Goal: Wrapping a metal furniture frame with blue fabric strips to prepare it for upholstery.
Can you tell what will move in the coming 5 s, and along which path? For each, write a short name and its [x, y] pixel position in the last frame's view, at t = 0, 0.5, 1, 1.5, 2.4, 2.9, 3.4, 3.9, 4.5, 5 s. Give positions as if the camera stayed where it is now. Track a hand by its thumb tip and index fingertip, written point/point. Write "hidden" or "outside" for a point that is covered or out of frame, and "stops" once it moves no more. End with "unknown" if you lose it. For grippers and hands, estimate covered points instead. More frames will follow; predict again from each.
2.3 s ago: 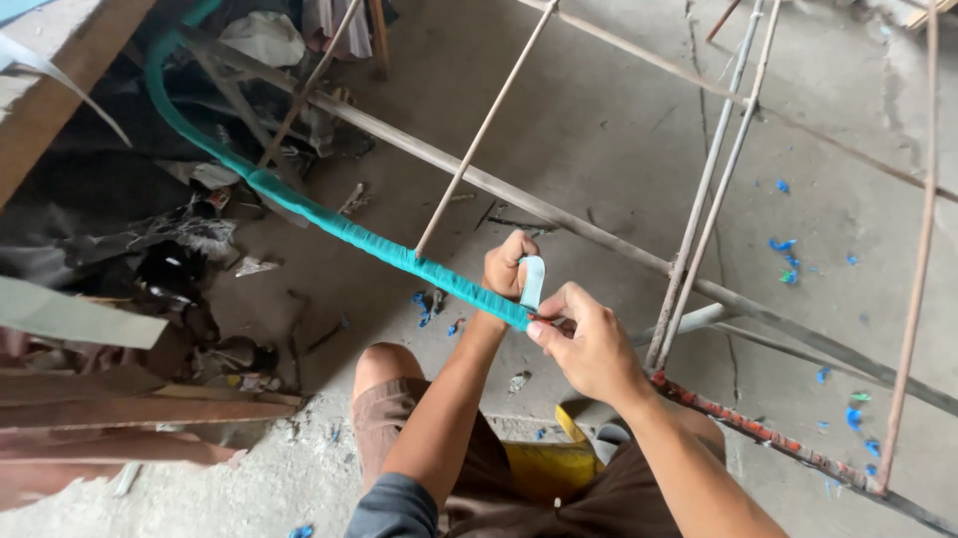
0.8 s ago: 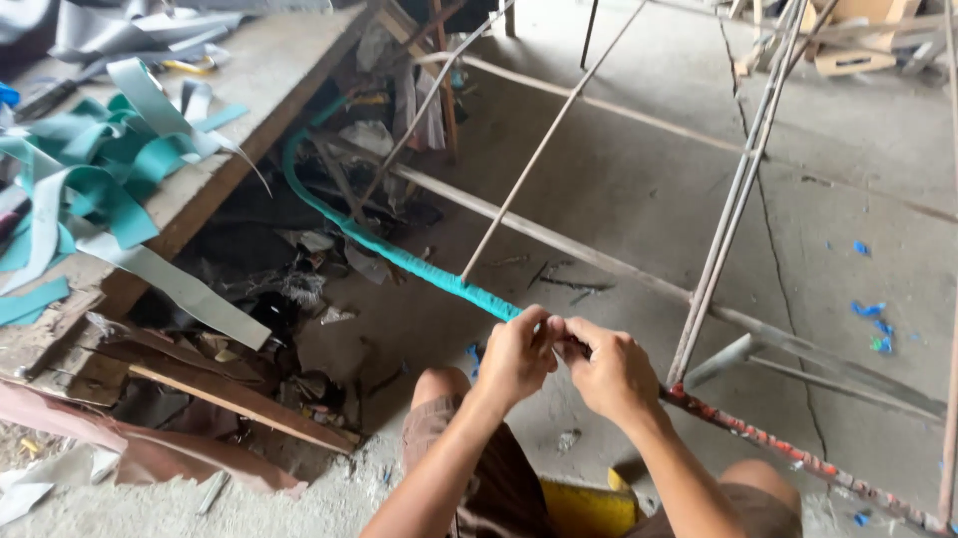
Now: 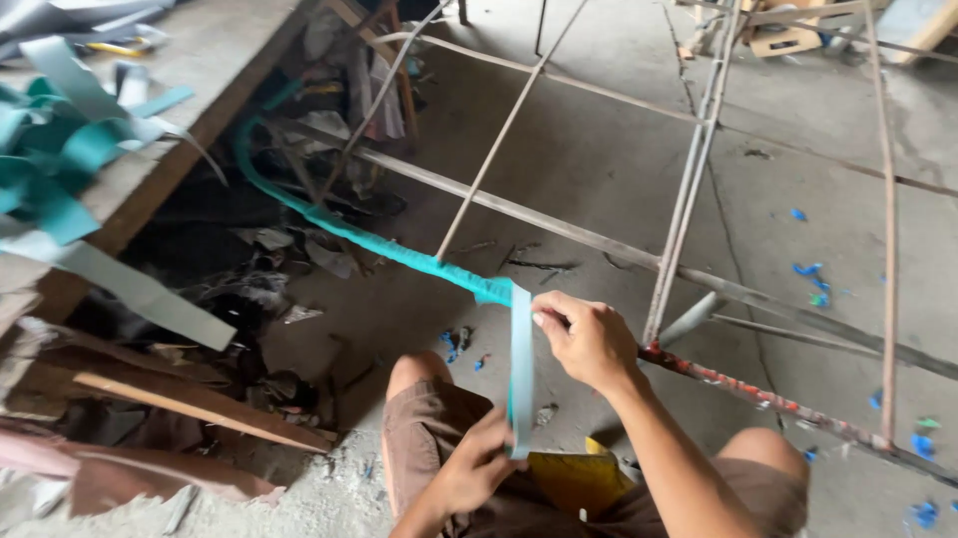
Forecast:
teal fabric strip: [521, 366] [484, 412] [533, 373] [561, 261] [540, 375] [575, 293] [566, 393] [556, 354] [575, 258] [596, 336]
left hand: [508, 463]/[521, 460] [508, 316]/[514, 317] [532, 381]/[552, 417] [565, 248]/[557, 267] [526, 389]/[552, 424] [579, 267]/[581, 275] [552, 336]/[576, 359] [556, 362]/[556, 379] [590, 273]/[597, 276] [539, 347]/[560, 361]
right hand: [540, 317]/[537, 313] [541, 315]/[536, 312] [542, 313]/[540, 308] [537, 278]/[547, 315] [575, 400]/[556, 358] [578, 288]/[574, 279] [584, 507]/[593, 507] [565, 310]/[569, 303] [558, 275]/[567, 327] [570, 362]/[562, 342]

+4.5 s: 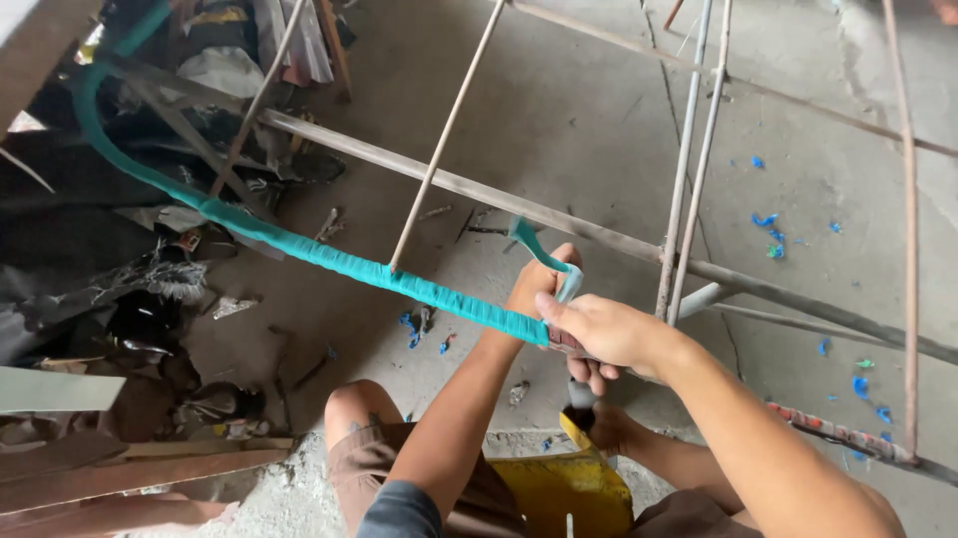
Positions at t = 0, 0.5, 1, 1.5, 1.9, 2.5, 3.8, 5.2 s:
teal fabric strip: [557, 266] [605, 407] [556, 410] [509, 445] [545, 296] [564, 425] [591, 385] [579, 344]
left hand: [571, 277]/[579, 279] [519, 382]/[542, 390] [549, 411]/[578, 444] [555, 334]/[561, 317] [566, 320]/[557, 289] [564, 428]/[587, 460] [549, 413]/[550, 385] [581, 285]/[571, 291]
right hand: [541, 300]/[554, 363] [574, 446]/[559, 410] unknown

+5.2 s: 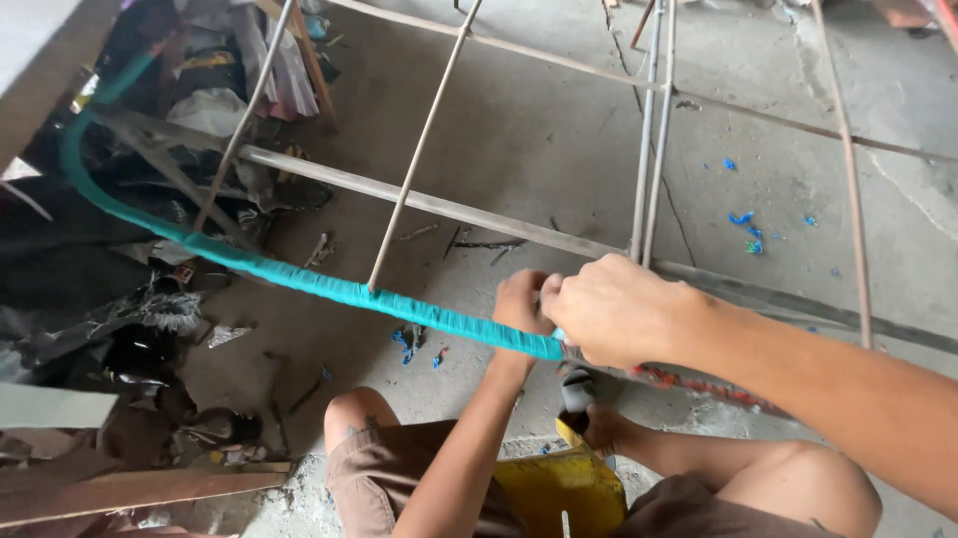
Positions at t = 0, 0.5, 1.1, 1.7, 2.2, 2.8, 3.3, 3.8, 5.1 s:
teal fabric strip: [554, 335] [599, 468] [551, 348] [577, 369] [581, 414] [590, 323] [601, 357] [589, 399] [602, 360]
left hand: [554, 282]/[546, 289] [585, 401]/[602, 411] [564, 351]/[570, 379] [574, 304]/[563, 315] [582, 427]/[608, 456] [601, 301]/[590, 316] [568, 357]/[556, 342] [587, 405]/[612, 422] [576, 362]/[562, 363]
right hand: [573, 342]/[577, 311] outside [601, 330]/[586, 302] [616, 377]/[615, 371] outside [617, 337]/[592, 298] [628, 389]/[631, 388] outside/[629, 504] [622, 378]/[610, 353]

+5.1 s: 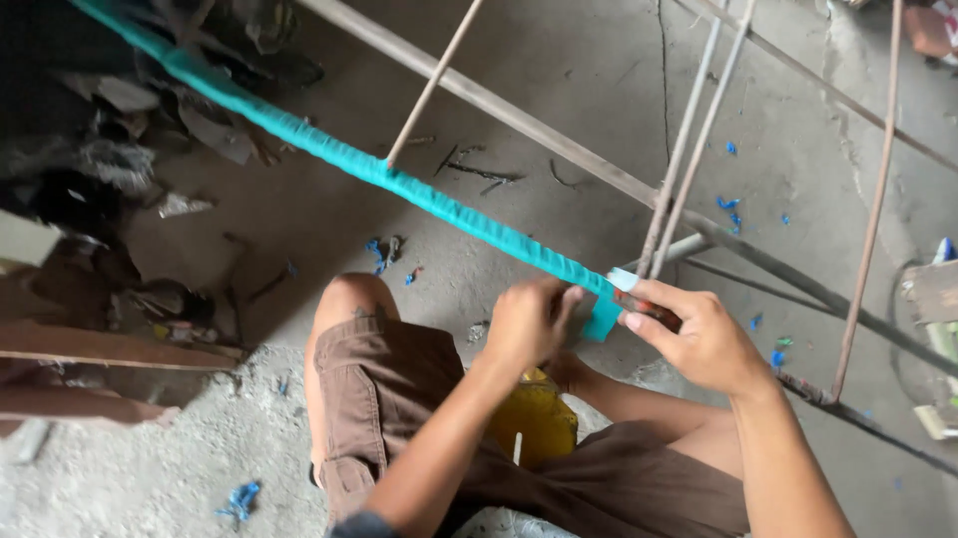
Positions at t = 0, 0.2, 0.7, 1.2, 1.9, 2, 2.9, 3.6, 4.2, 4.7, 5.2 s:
teal fabric strip: [609, 302] [610, 286] [634, 342] [604, 280] [628, 354] [624, 359] [623, 250] [634, 323] [625, 353] [665, 272] [674, 275]
left hand: [581, 300]/[564, 298] [620, 315]/[602, 279] [665, 396]/[635, 419] [586, 289]/[575, 300] [604, 339]/[623, 367] [637, 347]/[652, 370] [613, 251]/[597, 240] [588, 326]/[603, 347] [624, 371]/[634, 408] [684, 272]/[661, 267] [613, 331]/[616, 326]
right hand: [629, 322]/[620, 296] [635, 319]/[616, 285] [636, 326]/[628, 286] [636, 315]/[640, 268] [642, 428]/[629, 414] [630, 451]/[621, 444] [663, 284]/[634, 244] [666, 376]/[649, 352] [625, 319]/[660, 333] [654, 282]/[647, 328] [662, 290]/[677, 326]

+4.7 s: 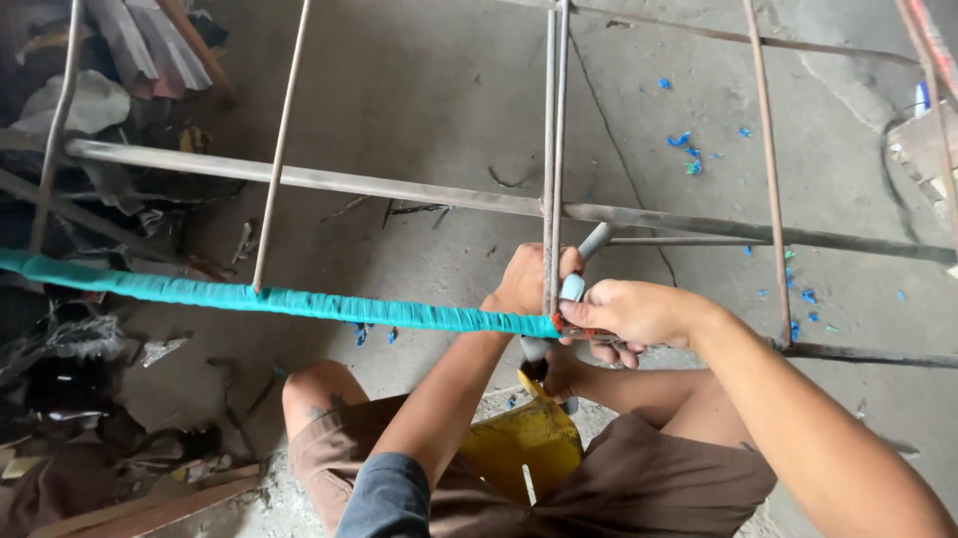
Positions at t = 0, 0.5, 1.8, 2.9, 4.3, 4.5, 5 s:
teal fabric strip: [570, 291] [575, 292] [542, 328] [553, 338] [438, 313] [460, 304] [442, 317]
metal furniture frame: [551, 209] [551, 209] [551, 209] [551, 209] [400, 199] [414, 190] [437, 213]
left hand: [585, 287]/[570, 283] [542, 367]/[545, 360] [551, 290]/[551, 324] [555, 331]/[543, 323] [78, 337]/[99, 338] outside outside
right hand: [559, 308]/[574, 353] [569, 313]/[599, 343] [562, 356]/[555, 331] [562, 322]/[564, 349] [439, 326]/[452, 317] [459, 320]/[460, 304] [438, 333]/[453, 313]

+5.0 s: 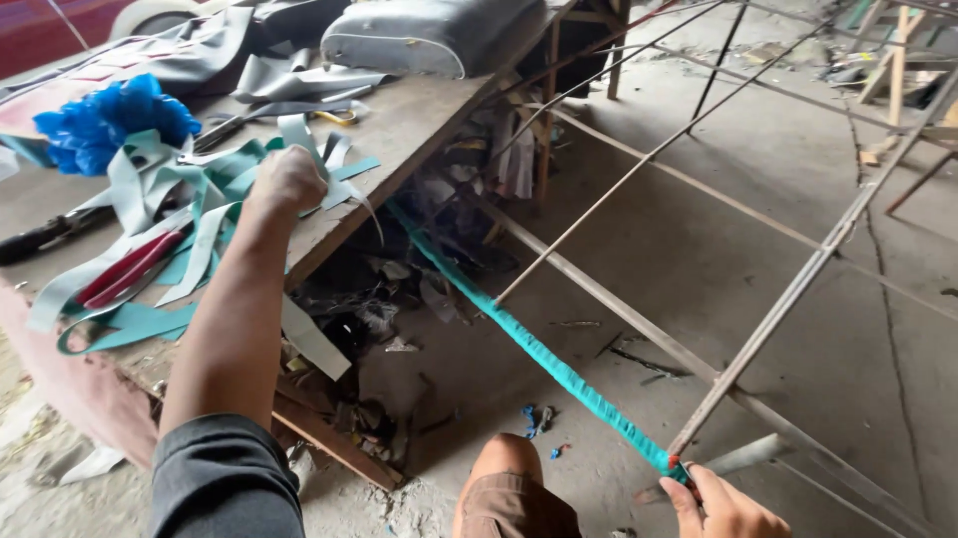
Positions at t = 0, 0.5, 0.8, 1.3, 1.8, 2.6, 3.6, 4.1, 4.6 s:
teal fabric strip: [672, 469] [673, 466] [668, 471] [654, 463] stops
teal fabric strip: [278, 149] [141, 4] [576, 414] [660, 502] [660, 508] [697, 483] outside [693, 479] [738, 492]
left hand: [308, 185]/[310, 185] [222, 16]/[242, 48] [546, 416]/[566, 423] [659, 507]/[653, 528] [641, 509]/[624, 530] [668, 498]/[660, 482] outside [703, 487]/[689, 495] [677, 482]/[687, 491]
right hand: [668, 480]/[686, 473] [670, 481]/[686, 468] [683, 498]/[683, 469] [682, 487]/[681, 473] [684, 480]/[695, 511] [691, 502]/[702, 533] [708, 511]/[690, 489] [710, 483]/[712, 493] [694, 480]/[691, 471]

